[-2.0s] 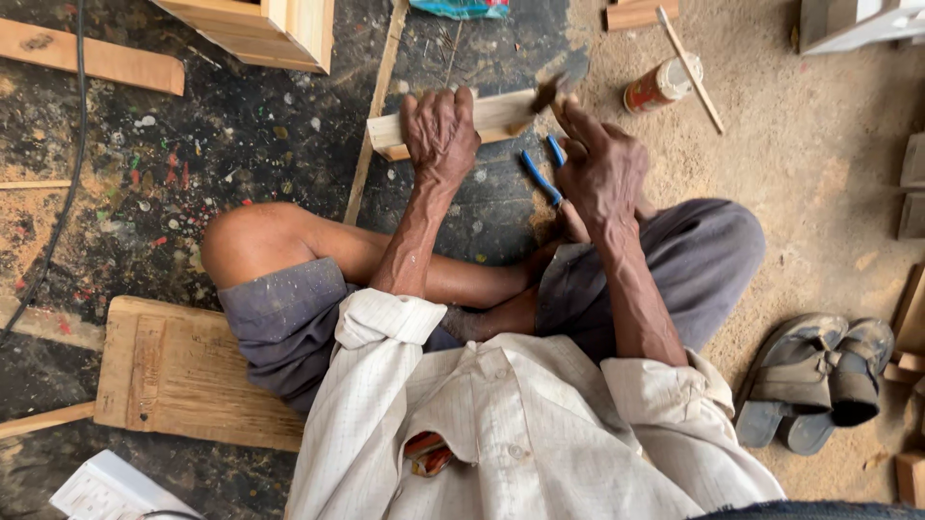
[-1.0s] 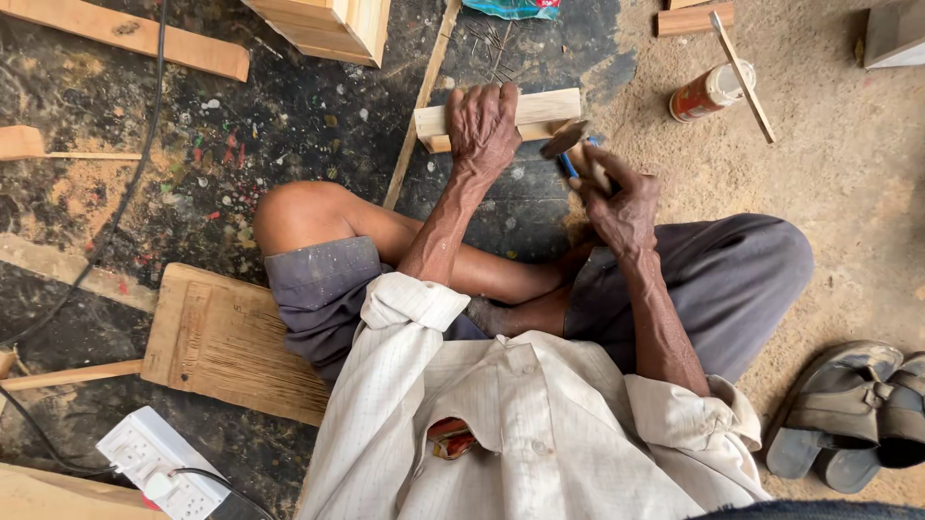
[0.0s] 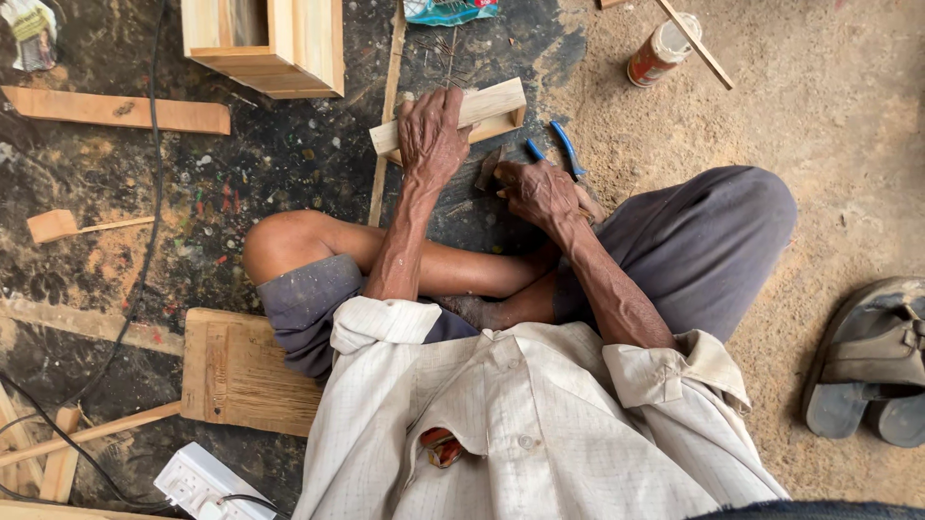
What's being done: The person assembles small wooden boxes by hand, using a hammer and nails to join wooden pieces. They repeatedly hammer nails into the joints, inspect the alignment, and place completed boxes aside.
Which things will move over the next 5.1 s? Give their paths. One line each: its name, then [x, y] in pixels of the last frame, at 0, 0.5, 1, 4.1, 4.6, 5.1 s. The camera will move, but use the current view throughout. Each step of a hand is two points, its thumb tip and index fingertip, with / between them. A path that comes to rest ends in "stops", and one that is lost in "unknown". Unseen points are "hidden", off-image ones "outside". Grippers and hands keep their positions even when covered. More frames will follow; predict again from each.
hammer with wooden handle: [532, 185] [540, 178] [537, 176] [538, 218] [535, 221] [524, 215]
small rectangular wooden frame: [451, 121] [453, 123] [430, 119] hidden hidden outside
left hand: [471, 127]/[457, 98] [480, 106]/[469, 75] [446, 83]/[447, 58] unknown
right hand: [511, 190]/[503, 171] [522, 187]/[510, 165] [521, 187]/[507, 163] [517, 219]/[518, 199] [509, 223]/[515, 200] [493, 211]/[490, 195]

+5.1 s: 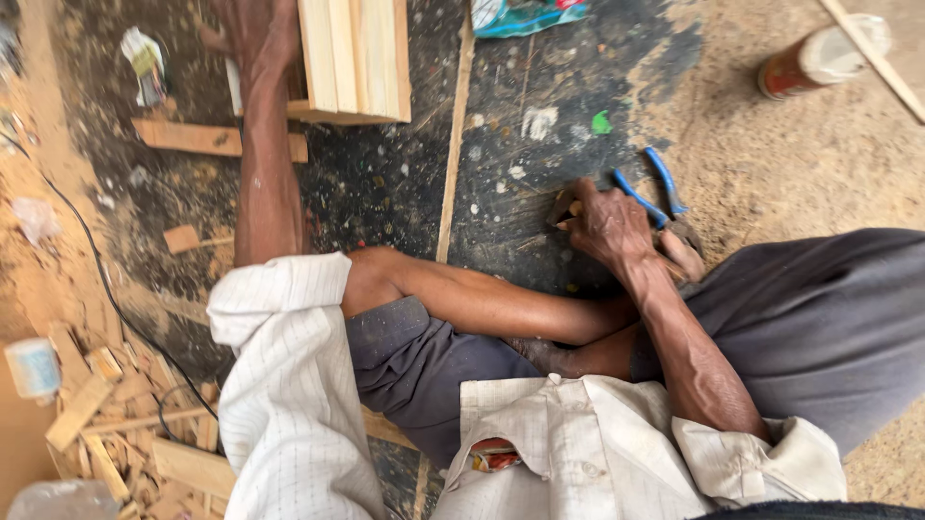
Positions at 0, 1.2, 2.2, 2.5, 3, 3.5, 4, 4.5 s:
hammer with wooden handle: [610, 225] [595, 192] outside outside outside outside outside outside
left hand: outside [542, 248]/[515, 249] [650, 7]/outside outside outside unknown
right hand: [574, 220]/[571, 202] [557, 198]/[553, 178] outside [918, 150]/outside [886, 166]/[917, 157] [876, 167]/[906, 156] [878, 148]/[909, 136] [876, 149]/[907, 136]

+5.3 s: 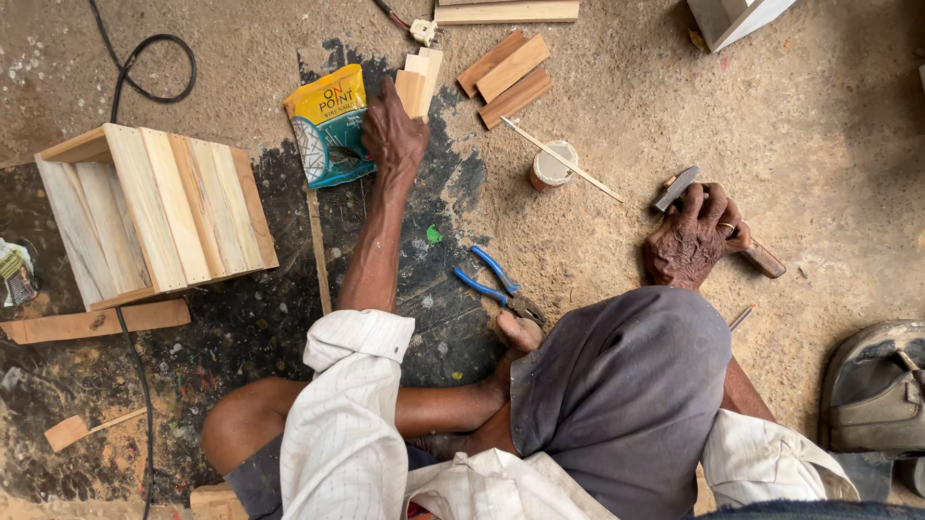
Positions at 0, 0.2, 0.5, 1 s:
bunch of short brown wooden pieces: [409, 94] [409, 95] [412, 96] [397, 156]
left hand: [418, 121]/[385, 73] [419, 121]/[389, 71] [416, 123]/[391, 67] [417, 164]/[369, 136]

